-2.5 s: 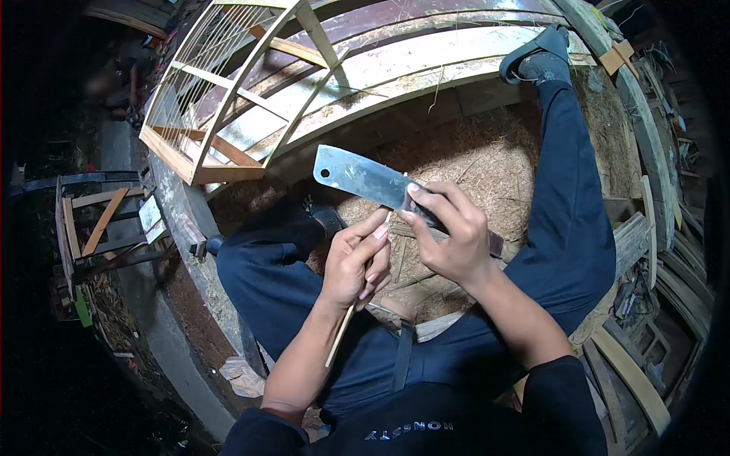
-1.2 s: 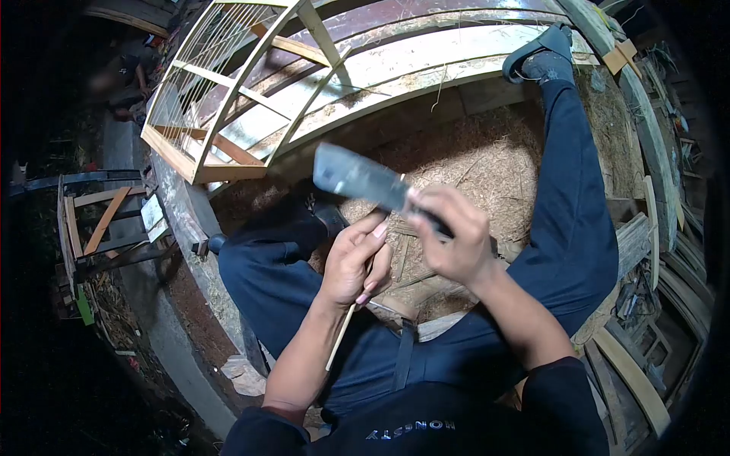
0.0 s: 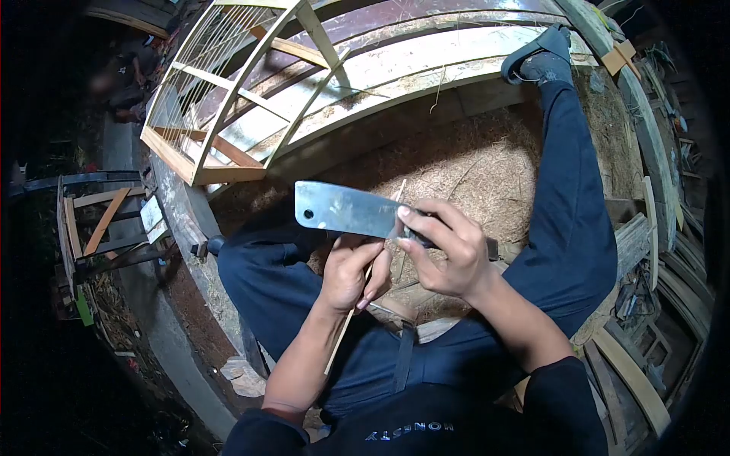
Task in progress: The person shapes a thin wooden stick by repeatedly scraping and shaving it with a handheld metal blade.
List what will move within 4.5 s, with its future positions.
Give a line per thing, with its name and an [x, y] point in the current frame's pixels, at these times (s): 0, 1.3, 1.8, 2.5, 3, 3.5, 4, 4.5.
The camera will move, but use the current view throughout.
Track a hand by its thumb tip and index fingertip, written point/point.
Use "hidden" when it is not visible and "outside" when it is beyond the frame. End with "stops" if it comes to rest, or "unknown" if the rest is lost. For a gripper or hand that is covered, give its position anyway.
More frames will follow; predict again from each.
metal cleaver: [380, 217] [385, 196] [380, 207] [380, 220] [384, 207] [385, 204] [389, 198] [430, 155]
left hand: [374, 232]/[397, 241] [381, 235]/[399, 228] [381, 233]/[400, 221] [385, 237]/[395, 229] [392, 238]/[403, 230] [392, 237]/[401, 222] [391, 238]/[401, 236] [392, 237]/[399, 201]
right hand: [409, 226]/[411, 201] [409, 223]/[412, 202] [406, 233]/[408, 209] [406, 240]/[404, 215] [410, 232]/[412, 209] [410, 229]/[412, 203] [410, 227]/[414, 202] [449, 188]/[444, 174]

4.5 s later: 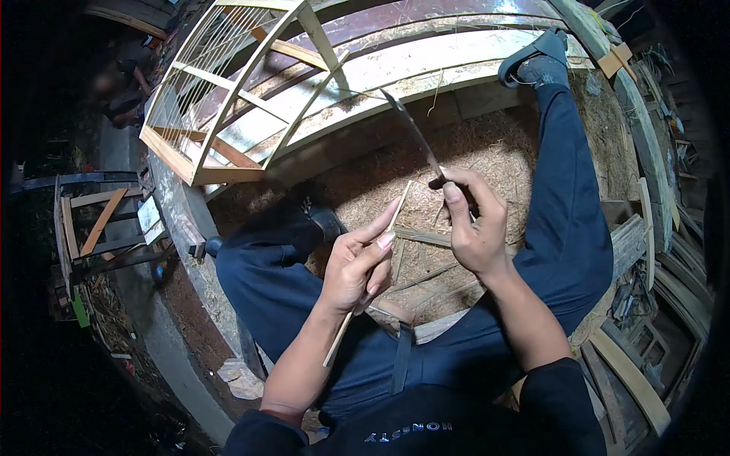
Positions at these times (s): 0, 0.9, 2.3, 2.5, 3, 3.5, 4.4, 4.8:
metal cleaver: [429, 156] [444, 159] [379, 211] [377, 223] [379, 221] [380, 220] [381, 211] [389, 193]
left hand: [392, 236]/[398, 201] [389, 230]/[401, 198] [376, 232]/[401, 225] [377, 229]/[400, 227] [377, 230]/[394, 228] [376, 233]/[392, 227] [380, 231]/[394, 236] [375, 226]/[393, 236]
right hand: [448, 188]/[443, 174] [463, 169]/[438, 173] [407, 242]/[394, 216] [404, 248]/[393, 220] [408, 240]/[403, 206] [409, 237]/[401, 205] [410, 231]/[404, 199] [410, 222]/[407, 190]

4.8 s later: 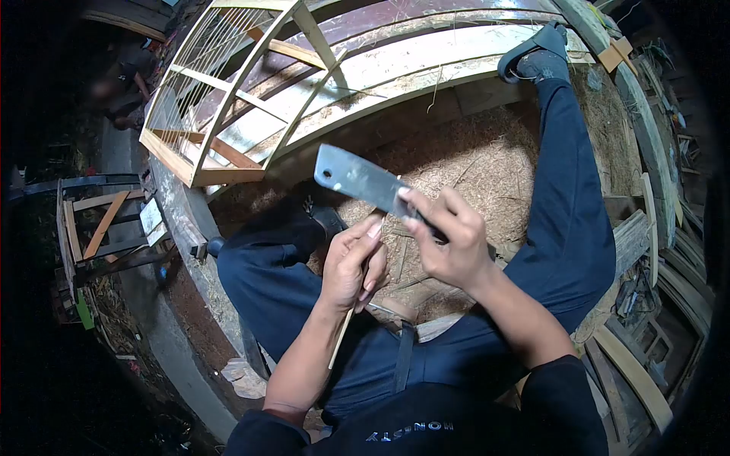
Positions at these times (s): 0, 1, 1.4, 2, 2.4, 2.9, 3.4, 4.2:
metal cleaver: [387, 192] [391, 188] [382, 207] [394, 183] [378, 210] [383, 198] [382, 204] [392, 187]
left hand: [374, 225]/[392, 235] [383, 232]/[395, 227] [380, 233]/[394, 227] [379, 227]/[392, 219] [377, 230]/[390, 219] [382, 230]/[393, 230] [380, 228]/[392, 222] [383, 227]/[396, 224]
right hand: [409, 220]/[405, 188] [411, 228]/[404, 192] [411, 230]/[403, 197] [419, 216]/[415, 182] [407, 237]/[398, 204] [411, 228]/[403, 196] [410, 228]/[400, 198] [415, 225]/[407, 193]

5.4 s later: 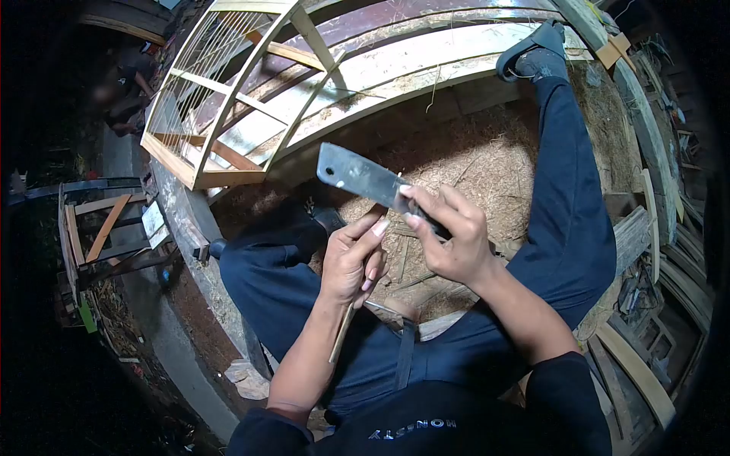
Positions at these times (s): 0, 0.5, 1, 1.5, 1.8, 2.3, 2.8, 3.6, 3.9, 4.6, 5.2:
metal cleaver: [389, 190] [388, 191] [397, 175] [353, 226] [354, 233] [356, 220] [368, 198] [369, 208] [372, 208] [377, 208] [367, 230]
thin wooden stick: [365, 269] [366, 268] [358, 278] [336, 302] [338, 302] [343, 301] [345, 302] [348, 299] [349, 296] [353, 289] [353, 289]
left hand: [384, 227]/[392, 227] [381, 228]/[391, 226] [374, 231]/[384, 203] [351, 249]/[364, 241] [351, 250]/[368, 231] [359, 245]/[374, 239] [367, 251]/[377, 248] [364, 250]/[380, 237] [365, 249]/[377, 216] [368, 245]/[379, 241] [363, 241]/[377, 243]
right hand: [412, 224]/[405, 192] [417, 220]/[412, 187] [419, 208]/[416, 174] [383, 250]/[368, 221] [384, 249]/[369, 219] [386, 244]/[367, 214] [389, 230]/[374, 198] [396, 237]/[383, 203] [402, 237]/[391, 201] [397, 238]/[386, 203] [394, 253]/[379, 221]

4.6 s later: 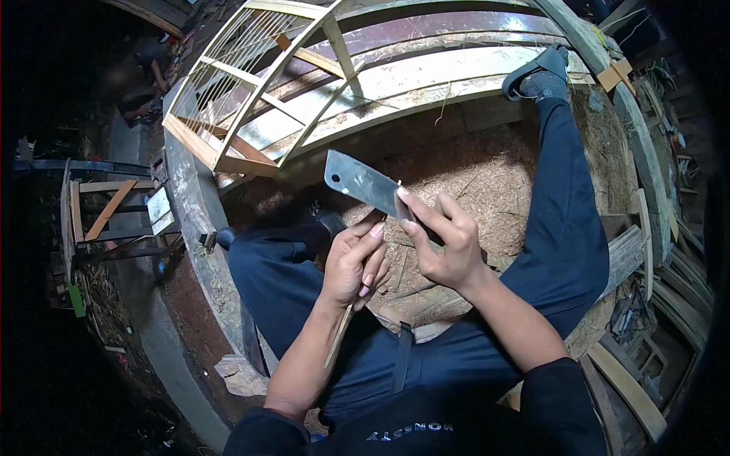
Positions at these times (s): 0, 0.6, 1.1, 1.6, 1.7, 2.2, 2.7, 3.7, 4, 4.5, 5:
metal cleaver: [391, 198] [381, 218] [381, 220] [382, 220] [388, 203] [393, 194] [389, 199] [395, 194] [396, 195] [401, 187] [474, 173]
thin wooden stick: [363, 275] [363, 274] [364, 274] [363, 275] [364, 275] [366, 275] [366, 275] [368, 277] [369, 276] [367, 275] [378, 273]
left hand: [379, 233]/[390, 231] [375, 229]/[388, 232] [379, 234]/[388, 234] [377, 228]/[391, 234] [382, 231]/[392, 235] [384, 230]/[393, 240] [386, 231]/[399, 232] [385, 229]/[401, 226] [387, 231]/[400, 234] [383, 229]/[401, 227] [404, 241]/[406, 208]
right hand: [407, 229]/[400, 194] [404, 241]/[393, 209] [404, 245]/[393, 210] [407, 238]/[398, 204] [406, 236]/[396, 203] [411, 222]/[406, 187] [409, 229]/[404, 194] [410, 228]/[404, 196] [410, 227]/[405, 193] [413, 221]/[412, 186] [450, 177]/[438, 170]

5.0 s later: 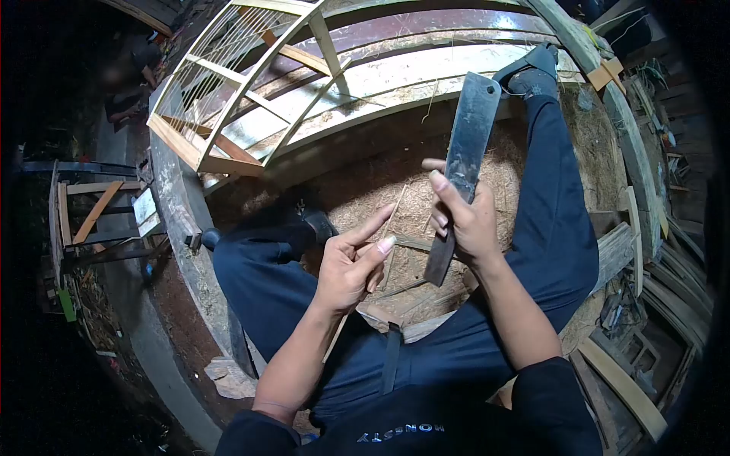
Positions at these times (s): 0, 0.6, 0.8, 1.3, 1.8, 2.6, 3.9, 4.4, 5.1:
metal cleaver: [462, 171] [453, 178] [461, 178] [458, 183] [426, 190] [373, 228] [379, 221] [380, 220] [432, 211]
thin wooden stick: [364, 274] [378, 271] [380, 269] [380, 264] [378, 255] [366, 262] stops
left hand: [390, 241]/[391, 207] [404, 242]/[407, 217] [401, 242]/[402, 224] [402, 239]/[397, 216] [392, 223]/[391, 206] [371, 227]/[384, 220] [375, 231]/[382, 243] [377, 238]/[391, 211] [379, 226]/[389, 203]
right hand: [437, 175]/[424, 169] [425, 191]/[414, 203] [424, 188]/[420, 194] [467, 159]/[429, 168] [437, 197]/[408, 216] [385, 246]/[386, 210] [390, 239]/[391, 204] [391, 241]/[391, 208] [453, 188]/[420, 196]

